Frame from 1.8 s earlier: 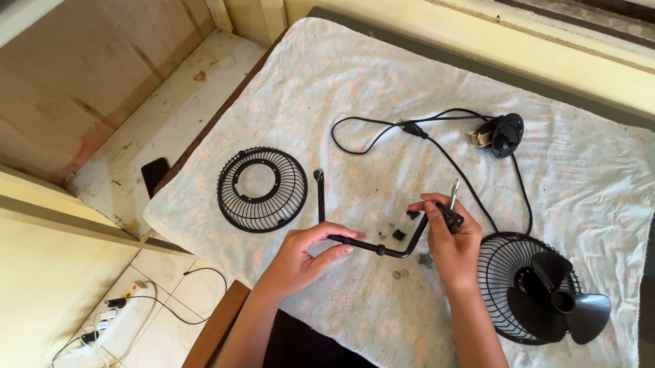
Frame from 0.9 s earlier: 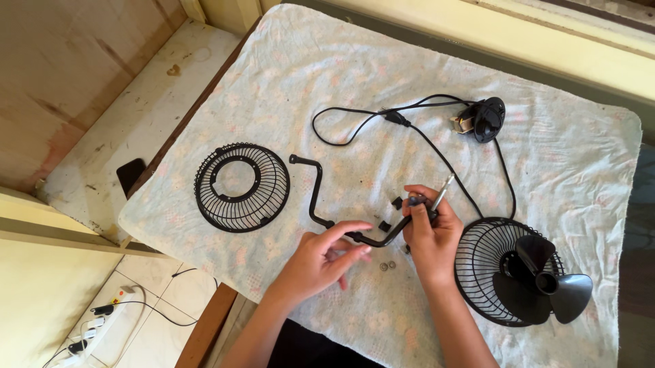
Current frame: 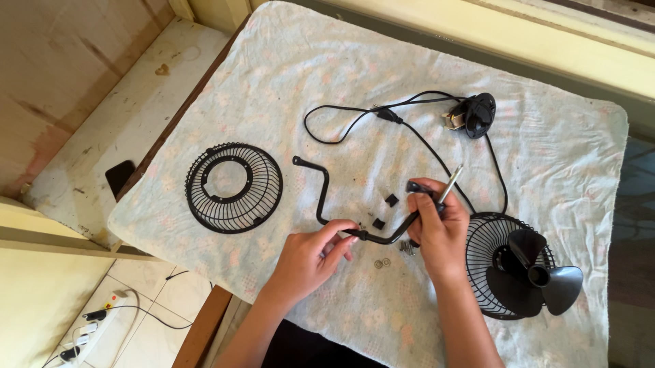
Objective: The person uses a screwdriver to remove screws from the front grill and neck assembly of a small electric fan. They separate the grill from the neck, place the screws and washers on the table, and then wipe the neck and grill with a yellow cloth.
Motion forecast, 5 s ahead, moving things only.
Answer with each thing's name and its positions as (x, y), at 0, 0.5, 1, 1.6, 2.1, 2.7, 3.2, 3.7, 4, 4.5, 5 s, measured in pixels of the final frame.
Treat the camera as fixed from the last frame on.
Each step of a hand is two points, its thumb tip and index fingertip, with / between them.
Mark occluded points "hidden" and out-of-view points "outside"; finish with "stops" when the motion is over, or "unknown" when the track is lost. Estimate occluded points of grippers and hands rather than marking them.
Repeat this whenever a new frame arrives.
black bent metal fan neck bracket: (349, 231) (330, 220) (311, 229) (304, 235) (301, 245) (333, 259) (397, 282) (436, 292) (437, 290) (379, 280) (317, 279)
black-handled screwdriver: (444, 194) (432, 200) (414, 202) (403, 208) (420, 207) stops
yellow cloth with black trim: hidden hidden hidden hidden outside outside outside outside outside outside (404, 330)
left hand: (354, 243)/(355, 229) (334, 230)/(335, 214) (313, 238)/(319, 219) (305, 241)/(309, 235) (296, 254)/(296, 249) (355, 283)/(375, 284) (407, 312)/(425, 317) (445, 323)/(460, 328) (445, 323)/(460, 325) (387, 316)/(408, 318) (332, 311)/(351, 309)
right hand: (421, 194)/(414, 184) (433, 190)/(434, 170) (407, 197)/(424, 181) (408, 193)/(400, 186) (380, 308)/(372, 268) (408, 325)/(408, 312) outside outside outside outside outside/(409, 347)

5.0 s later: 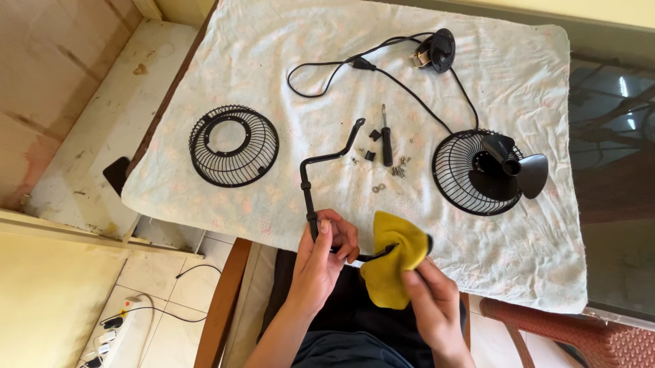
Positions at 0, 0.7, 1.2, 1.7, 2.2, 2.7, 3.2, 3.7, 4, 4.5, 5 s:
black bent metal fan neck bracket: (308, 199) (301, 218) (291, 226) (292, 234) (285, 227) (299, 241) (274, 262) (318, 234) (330, 237) (362, 224) (362, 215)
yellow cloth with black trim: (395, 260) (383, 264) (371, 267) (374, 264) (362, 265) (368, 263) (349, 280) (360, 267) (360, 256) (384, 246) (377, 245)
left hand: (325, 222)/(341, 220) (312, 242)/(330, 241) (303, 249)/(318, 252) (308, 255)/(320, 264) (295, 248)/(308, 252) (307, 273)/(291, 259) (316, 275)/(329, 269) (282, 261)/(306, 249) (283, 250)/(301, 245) (365, 283)/(341, 269) (350, 265)/(335, 259)
right hand: (408, 275)/(397, 251) (388, 274)/(387, 262) (370, 282)/(369, 271) (379, 275)/(376, 262) (361, 281)/(361, 266) (363, 277)/(370, 275) (344, 294)/(344, 284) (359, 288)/(358, 277) (364, 273)/(366, 277) (387, 267)/(385, 251) (374, 258)/(374, 251)

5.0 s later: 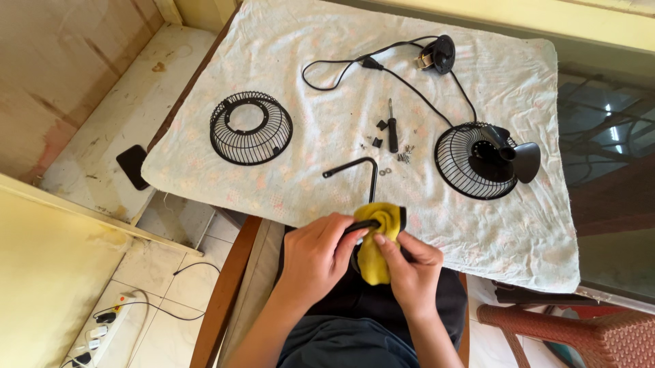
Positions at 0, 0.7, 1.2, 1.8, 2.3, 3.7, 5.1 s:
black bent metal fan neck bracket: (372, 194) (387, 126) (388, 71) (399, 13) (405, 5) (360, 48) (352, 74)
yellow cloth with black trim: (377, 240) (378, 177) (376, 119) (390, 68) (395, 66) (374, 74) (377, 81)
left hand: (363, 229)/(351, 223) (361, 150)/(355, 135) (374, 71)/(358, 87) outside/(364, 26) outside/(381, 9) (347, 7)/(336, 35) (339, 29)/(327, 57)
right hand: (379, 238)/(379, 232) (378, 181)/(377, 168) (376, 124)/(375, 110) (385, 74)/(388, 58) (389, 70)/(393, 59) (373, 78)/(376, 61) (380, 87)/(378, 73)

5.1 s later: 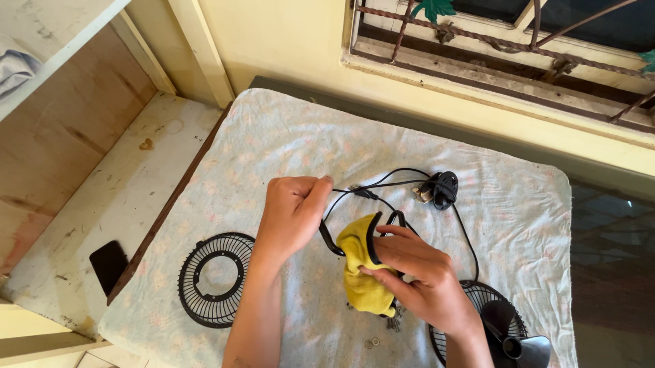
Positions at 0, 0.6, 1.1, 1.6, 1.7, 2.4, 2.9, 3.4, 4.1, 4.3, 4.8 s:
black bent metal fan neck bracket: (336, 248) (374, 225) (366, 230) (357, 232) (357, 232) (352, 225) (362, 242) (379, 232) (380, 233) (378, 233) (375, 233)
yellow cloth with black trim: (364, 266) (386, 251) (406, 253) (383, 256) (384, 256) (408, 247) (393, 274) (388, 269) (391, 269) (390, 269) (384, 271)
left hand: (325, 181)/(308, 214) (384, 195)/(372, 210) (376, 202)/(359, 217) (366, 204)/(343, 218) (364, 203)/(341, 220) (323, 185)/(304, 206) (347, 194)/(328, 211) (392, 200)/(372, 215) (397, 205)/(372, 220) (390, 196)/(368, 218) (389, 204)/(361, 221)
right hand: (368, 273)/(366, 256) (400, 238)/(401, 234) (415, 245)/(414, 233) (379, 254)/(389, 242) (382, 255)/(392, 241) (419, 238)/(419, 230) (382, 261)/(399, 257) (385, 246)/(392, 246) (387, 251)/(398, 245) (388, 252)/(406, 257) (381, 250)/(394, 255)

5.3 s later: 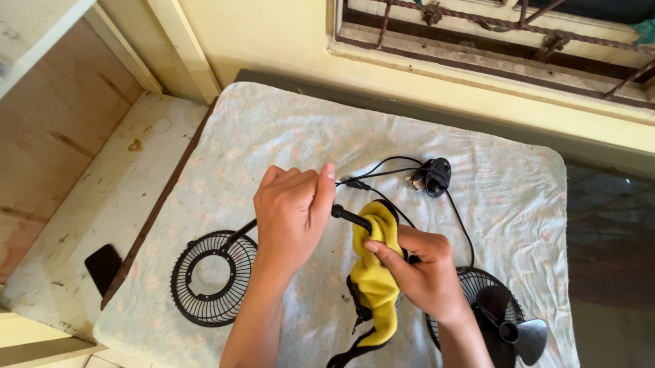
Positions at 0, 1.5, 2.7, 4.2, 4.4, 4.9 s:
black bent metal fan neck bracket: (350, 217) (339, 214) (352, 177) (338, 285) (337, 281) (328, 287)
yellow cloth with black trim: (376, 271) (386, 289) (371, 279) (411, 257) (426, 254) (410, 255)
left hand: (332, 167)/(317, 204) (317, 183)/(297, 214) (361, 178)/(339, 191) (296, 230)/(303, 222) (295, 231)/(298, 220) (296, 238)/(283, 227)
right hand: (370, 246)/(381, 249) (373, 248)/(364, 252) (370, 240)/(365, 248) (407, 229)/(422, 235) (421, 225)/(433, 228) (404, 230)/(412, 229)

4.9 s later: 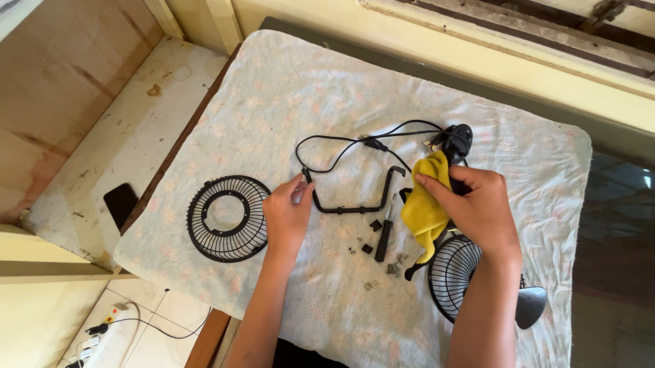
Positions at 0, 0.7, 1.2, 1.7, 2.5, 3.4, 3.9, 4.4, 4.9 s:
yellow cloth with black trim: (426, 205) (346, 215) (338, 225) (308, 266) (310, 289) (388, 268) (371, 282) (347, 278) (344, 269)
black round fan grill with open center: (229, 218) (232, 220) (244, 225) (292, 241) (306, 247) (326, 256) (336, 247) (324, 242) (319, 249)
left hand: (313, 184)/(301, 172) (246, 234)/(234, 223) (258, 267)/(239, 244) (284, 275)/(283, 258) (296, 298)/(292, 290) (322, 302)/(324, 293) (321, 252)/(321, 286) (330, 265)/(333, 276) (333, 278)/(329, 295)
right hand: (423, 180)/(430, 182) (356, 193)/(348, 195) (344, 231)/(340, 226) (307, 289)/(311, 260) (315, 307)/(312, 277) (391, 275)/(379, 263) (381, 286)/(381, 262) (350, 293)/(354, 266) (349, 285)/(350, 251)

